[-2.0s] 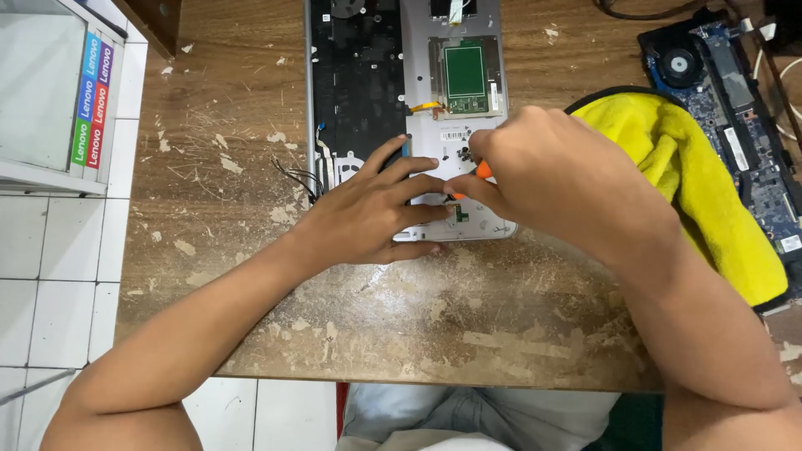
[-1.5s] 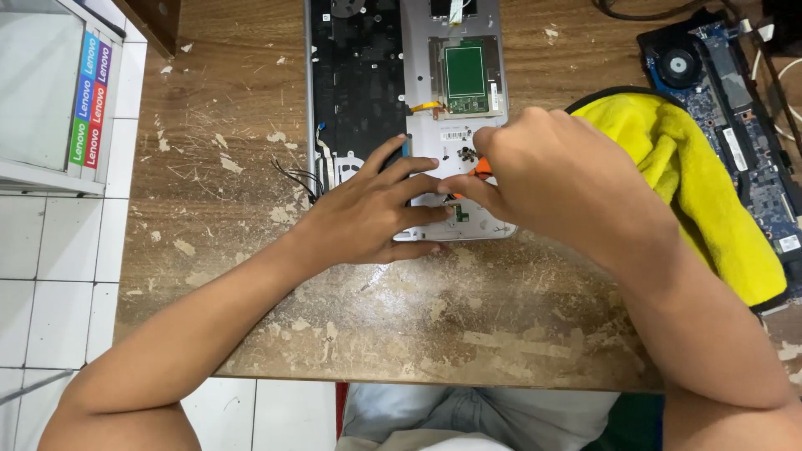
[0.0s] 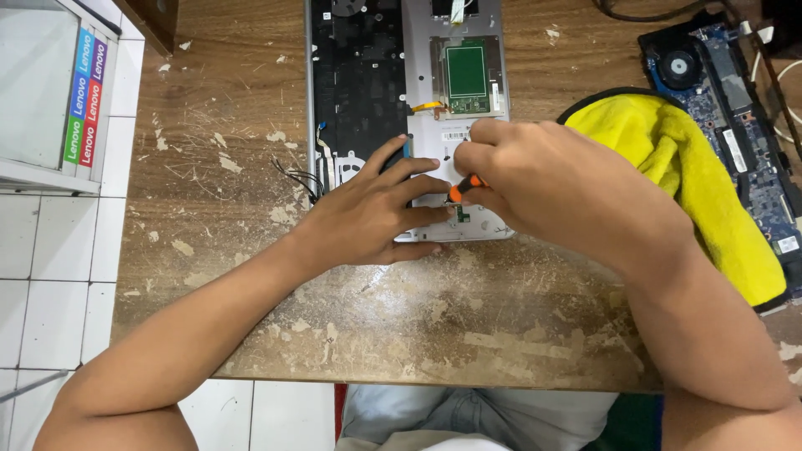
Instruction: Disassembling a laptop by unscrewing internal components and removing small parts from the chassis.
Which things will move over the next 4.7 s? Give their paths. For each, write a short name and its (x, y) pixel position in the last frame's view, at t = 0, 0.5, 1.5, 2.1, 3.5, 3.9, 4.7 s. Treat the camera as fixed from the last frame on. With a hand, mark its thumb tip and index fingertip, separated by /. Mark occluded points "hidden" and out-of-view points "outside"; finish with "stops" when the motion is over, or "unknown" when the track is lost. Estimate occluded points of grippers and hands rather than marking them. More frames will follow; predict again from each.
right hand: (468, 191)/(491, 186) (464, 185)/(518, 181) (459, 192)/(484, 176) (471, 186)/(489, 182) (455, 191)/(515, 182) (486, 177)/(489, 186) (468, 178)/(465, 181)

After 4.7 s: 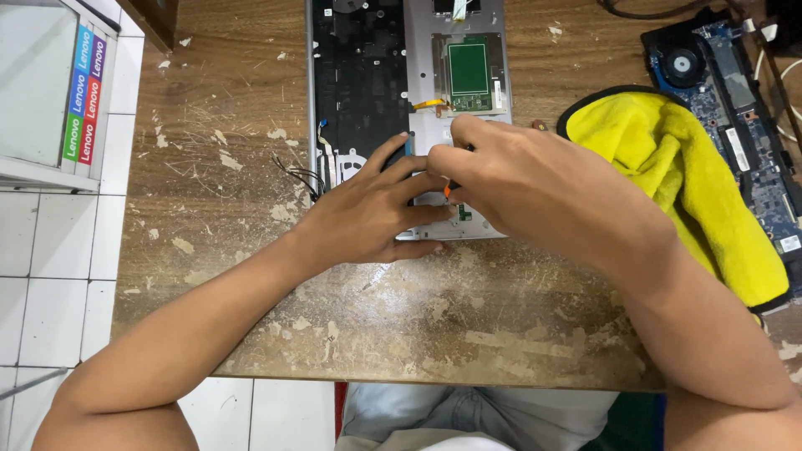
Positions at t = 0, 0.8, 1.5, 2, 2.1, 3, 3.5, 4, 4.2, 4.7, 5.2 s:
orange and black screwdriver: (460, 180) (470, 181) (471, 176) (469, 184) (470, 180) (478, 176) stops
right hand: (470, 176)/(467, 178) (506, 175)/(480, 179) (469, 182)/(484, 169) (508, 177)/(481, 183) (502, 172)/(488, 176) (450, 185)/(504, 182) (458, 190)/(484, 164) (457, 189)/(484, 172) (453, 186)/(493, 178) (458, 180)/(506, 163) (464, 185)/(485, 172)

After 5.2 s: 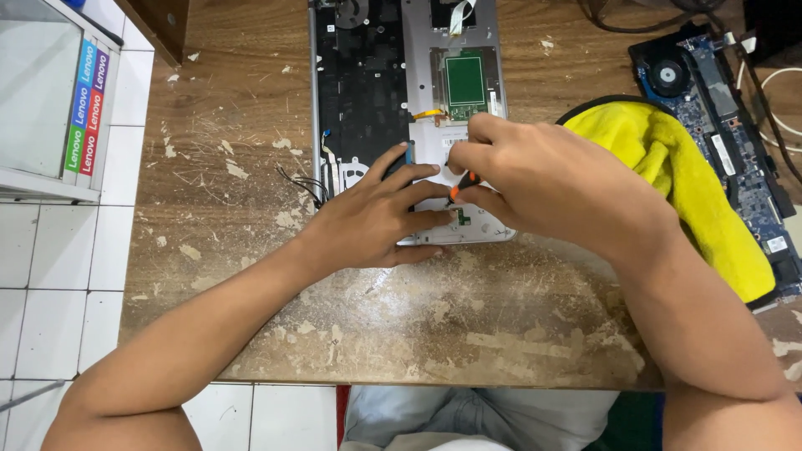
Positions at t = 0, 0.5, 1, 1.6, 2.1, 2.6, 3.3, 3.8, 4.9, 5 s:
right hand: (462, 191)/(483, 178) (459, 194)/(491, 178) (455, 191)/(504, 173) (455, 192)/(495, 166) (501, 174)/(485, 187) (455, 194)/(499, 180) (466, 195)/(490, 182) (456, 194)/(494, 180) (449, 195)/(488, 172) (456, 190)/(484, 176)

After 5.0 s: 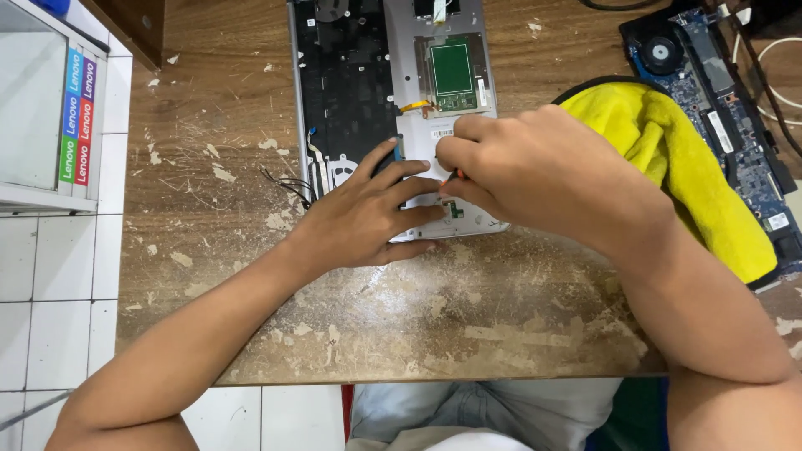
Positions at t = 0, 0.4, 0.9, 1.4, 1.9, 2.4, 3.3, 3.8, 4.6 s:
right hand: (445, 183)/(473, 167) (444, 183)/(479, 158) (442, 187)/(482, 160) (446, 181)/(480, 167) (445, 185)/(478, 168) (451, 183)/(475, 177) (446, 187)/(477, 169) (451, 183)/(474, 177) (486, 168)/(465, 178)

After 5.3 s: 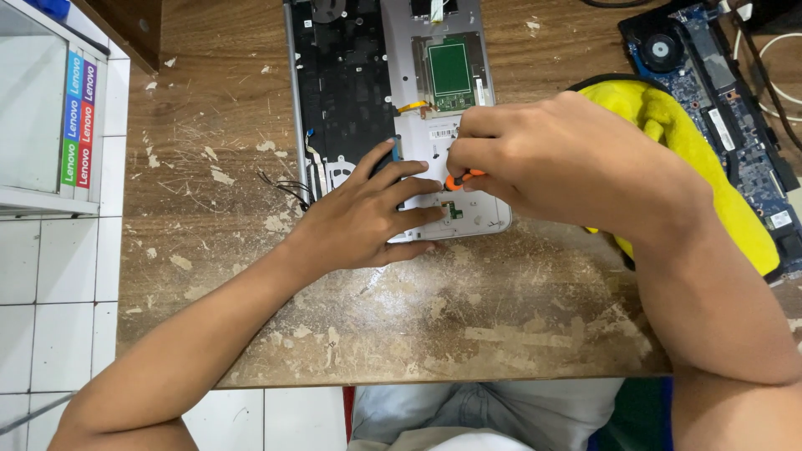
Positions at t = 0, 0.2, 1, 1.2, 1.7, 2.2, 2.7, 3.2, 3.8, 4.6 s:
orange and black screwdriver: (471, 175) (472, 174) (501, 152) (519, 165) (519, 177) (515, 176) (510, 178) (503, 184) (498, 188) (495, 189)
left hand: (432, 246)/(441, 214) (431, 246)/(441, 214) (433, 246)/(441, 213) (432, 245)/(440, 215) (431, 244)/(443, 216) (435, 246)/(442, 217) (438, 249)/(434, 220) (422, 202)/(417, 191) (422, 202)/(424, 195) (421, 202)/(420, 197)
right hand: (486, 170)/(477, 170) (475, 176)/(478, 166) (503, 164)/(518, 150) (524, 180)/(543, 164) (523, 184)/(560, 181) (516, 185)/(539, 175) (514, 179)/(523, 165) (504, 182)/(511, 173) (499, 187)/(507, 178) (494, 189)/(502, 179)

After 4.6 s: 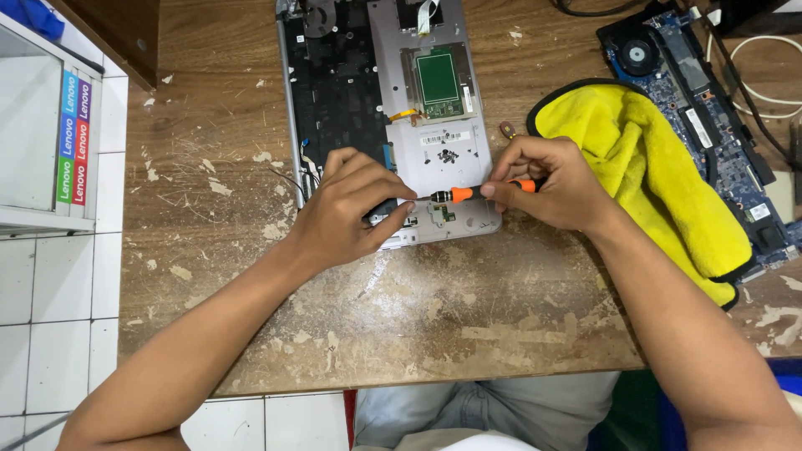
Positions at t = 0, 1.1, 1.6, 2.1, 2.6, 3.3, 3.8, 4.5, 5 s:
left hand: (413, 206)/(412, 201) (411, 202)/(411, 197) (405, 194)/(407, 194) (400, 193)/(402, 191) stops
right hand: (483, 191)/(490, 181) (481, 187)/(491, 180) (485, 184)/(494, 177) (486, 183)/(498, 178) (491, 180)/(502, 174) stops

